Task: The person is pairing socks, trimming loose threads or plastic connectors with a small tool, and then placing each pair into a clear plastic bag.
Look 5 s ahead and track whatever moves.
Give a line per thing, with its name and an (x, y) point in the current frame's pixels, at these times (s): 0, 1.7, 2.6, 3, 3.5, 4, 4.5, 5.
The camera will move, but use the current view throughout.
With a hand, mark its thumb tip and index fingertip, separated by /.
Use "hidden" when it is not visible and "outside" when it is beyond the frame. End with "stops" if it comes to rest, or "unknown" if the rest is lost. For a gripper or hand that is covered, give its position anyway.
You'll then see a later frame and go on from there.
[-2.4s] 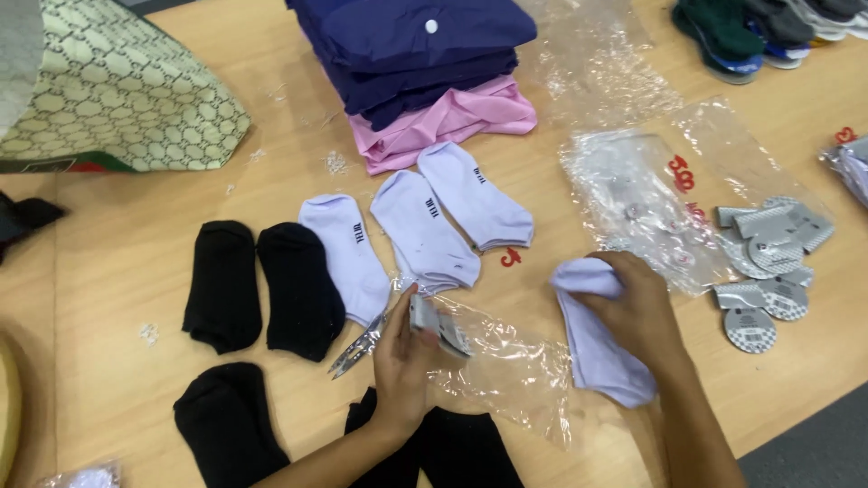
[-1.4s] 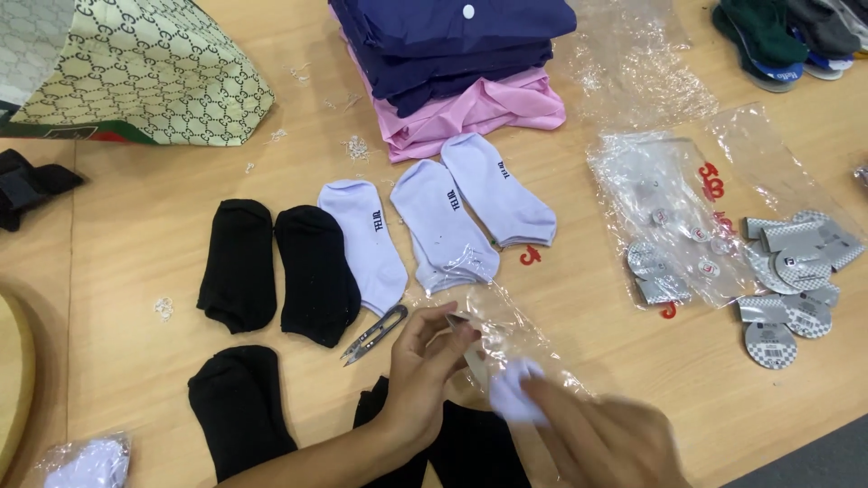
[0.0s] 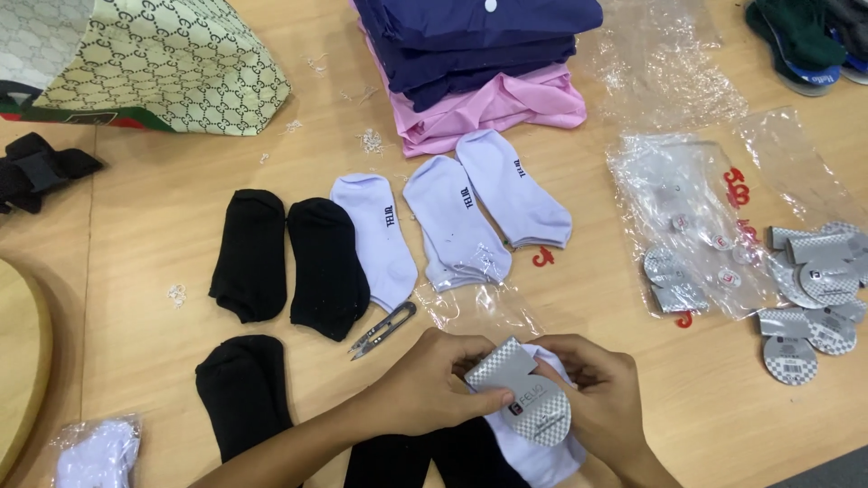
pair of white ankle socks: (532, 445) (652, 416) (556, 422) (554, 444) (503, 387) (513, 374) (495, 380) (485, 366)
grey cardboard sock label: (522, 393) (612, 411) (568, 359) (541, 390) (466, 329) (481, 320) (465, 323) (458, 298)
clear plastic bag: (481, 305) (516, 332) (459, 311) (267, 253) (365, 187) (316, 201) (367, 170) (368, 201)
left hand: (510, 396)/(518, 377) (536, 392)/(560, 341) (467, 376)/(451, 387) (440, 318)/(434, 271) (436, 301)/(437, 284) (410, 278)/(416, 270) (467, 327)/(457, 281) (473, 340)/(473, 315)
right hand: (531, 367)/(529, 348) (615, 428)/(624, 388) (566, 372)/(547, 349) (543, 411)/(533, 369) (478, 341)/(472, 308) (490, 328)/(492, 329) (467, 336)/(466, 330) (478, 329)/(477, 334)

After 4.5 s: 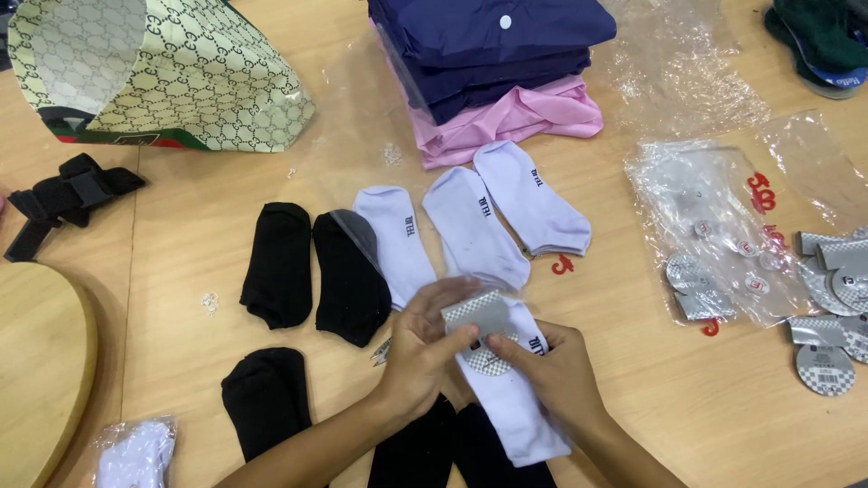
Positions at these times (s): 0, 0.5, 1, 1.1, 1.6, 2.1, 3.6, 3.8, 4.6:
pair of white ankle socks: (513, 386) (503, 373) (486, 369) (488, 369) (477, 340) (463, 347) (603, 315) (579, 326) (516, 356)
grey cardboard sock label: (483, 329) (475, 305) (449, 307) (452, 310) (436, 308) (421, 305) hidden hidden (522, 423)
clear plastic bag: (387, 183) (387, 212) (379, 222) (385, 229) (383, 266) (368, 257) (588, 292) (568, 306) (516, 345)
left hand: (484, 333)/(474, 289) (491, 347)/(490, 322) (465, 320)/(459, 299) (473, 332)/(461, 307) (481, 344)/(464, 312) (458, 326)/(449, 297) outside/(551, 470) (508, 438)/(518, 429) (489, 397)/(483, 349)
right hand: (485, 342)/(484, 337) (495, 337)/(495, 341) (489, 361)/(486, 366) (487, 358)/(491, 377) (495, 358)/(495, 369) (496, 344)/(516, 327) (642, 334)/(657, 265) unknown

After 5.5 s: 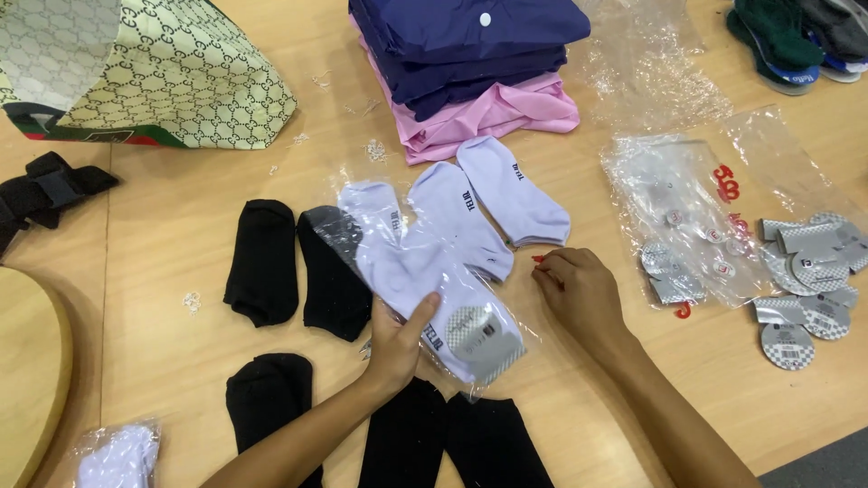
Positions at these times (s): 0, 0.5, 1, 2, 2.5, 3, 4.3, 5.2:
pair of white ankle socks: (427, 296) (384, 268) (392, 270) (391, 272) (391, 270) (396, 272) (400, 283) (399, 280)
grey cardboard sock label: (484, 340) (446, 285) (455, 294) (454, 293) (454, 292) (459, 296) (462, 312) (464, 306)
clear plastic bag: (420, 287) (367, 265) (377, 266) (375, 268) (377, 266) (381, 268) stops
small red plastic hook: (538, 260) (507, 306) (499, 312) (508, 308) (510, 312) (506, 308) (499, 330) (506, 319)
left hand: (437, 301)/(414, 267) (393, 264)/(359, 246) (402, 272)/(367, 253) (403, 269)/(369, 252) (405, 269)/(371, 251) (410, 270)/(374, 253) (411, 284)/(388, 257) (406, 285)/(380, 258)
right hand: (535, 275)/(540, 268) (517, 310)/(520, 288) (504, 318)/(510, 301) (508, 318)/(505, 301) (502, 324)/(504, 306) (507, 313)/(505, 304) (496, 340)/(494, 342) (510, 323)/(509, 324)

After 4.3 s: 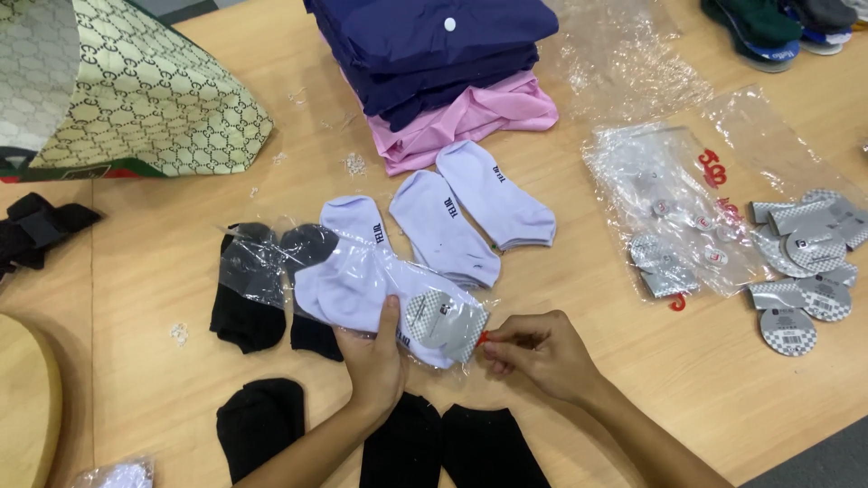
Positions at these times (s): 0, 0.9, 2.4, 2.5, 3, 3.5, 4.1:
pair of white ankle socks: (380, 298) (380, 295) (480, 408) (481, 411) (486, 399) (473, 374) (462, 370)
grey cardboard sock label: (445, 323) (448, 316) (497, 470) (497, 471) (504, 461) (503, 426) (503, 429)
clear plastic bag: (361, 291) (362, 291) (480, 406) (481, 409) (486, 405) (474, 381) (465, 377)
small red plastic hook: (483, 339) (490, 327) hidden hidden outside (520, 475) (521, 469)
left hand: (390, 299)/(367, 272) (385, 300)/(359, 273) (427, 312)/(446, 312) (422, 313)/(441, 325) (453, 335)/(426, 295) (452, 328)/(442, 314) (443, 321)/(439, 309)
right hand: (482, 348)/(480, 351) (496, 330)/(496, 331) (514, 312)/(486, 310) (525, 300)/(488, 310) (480, 342)/(476, 300) (482, 360)/(488, 343) (454, 392)/(463, 373)

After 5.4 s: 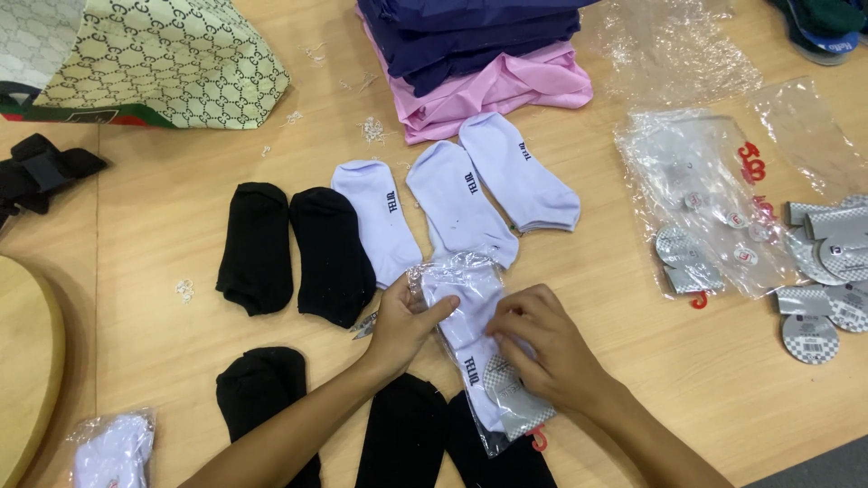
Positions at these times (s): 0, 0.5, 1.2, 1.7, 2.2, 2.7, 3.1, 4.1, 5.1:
pair of white ankle socks: (477, 346) (483, 346) (491, 351) (492, 353) (492, 354) (493, 353) (437, 361) (299, 455) (422, 442)
grey cardboard sock label: (515, 400) (521, 396) (501, 412) (501, 413) (501, 413) (500, 414) (440, 430) outside outside
clear plastic bag: (480, 351) (485, 350) (492, 357) (493, 357) (493, 359) (493, 358) (438, 364) (300, 458) (417, 427)
small red plastic hook: (538, 438) (542, 442) (502, 468) (500, 468) (501, 467) (500, 467) outside hidden hidden
left hand: (457, 300)/(448, 280) (467, 306)/(450, 282) (488, 349)/(467, 291) (491, 357)/(472, 296) (491, 359)/(473, 296) (491, 359)/(468, 290) (436, 363)/(412, 287) (286, 465)/(270, 398) (379, 378)/(388, 358)
right hand: (494, 342)/(482, 333) (501, 314)/(526, 268) (492, 320)/(517, 278) (496, 318)/(518, 277) (492, 323)/(517, 280) (501, 322)/(526, 269) (518, 302)/(520, 281) (503, 313)/(504, 306) (409, 327)/(412, 342)

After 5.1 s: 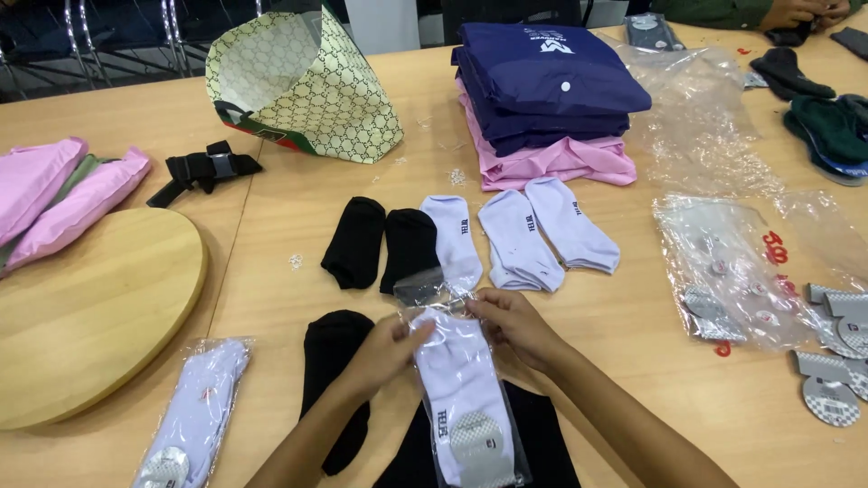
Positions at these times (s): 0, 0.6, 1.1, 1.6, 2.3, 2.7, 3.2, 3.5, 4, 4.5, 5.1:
pair of white ankle socks: (461, 397) (462, 390) (462, 381) (468, 381) (461, 371) stops
grey cardboard sock label: (481, 449) (477, 442) (490, 426) (496, 425) (487, 412) stops
left hand: (439, 331)/(445, 325) (425, 304)/(438, 297) (413, 305)/(431, 301) (432, 328)/(435, 302) (422, 314)/(412, 279) (410, 302)/(425, 304) (407, 304)/(419, 319) (415, 305)/(420, 315) (421, 311)/(429, 322) (410, 305)/(406, 337) (434, 321)/(429, 318)
right hand: (467, 303)/(467, 316) (476, 304)/(462, 295) (491, 277)/(457, 276) (458, 341)/(457, 284) (462, 356)/(468, 277) (456, 358)/(469, 275) (458, 355)/(459, 279) stops

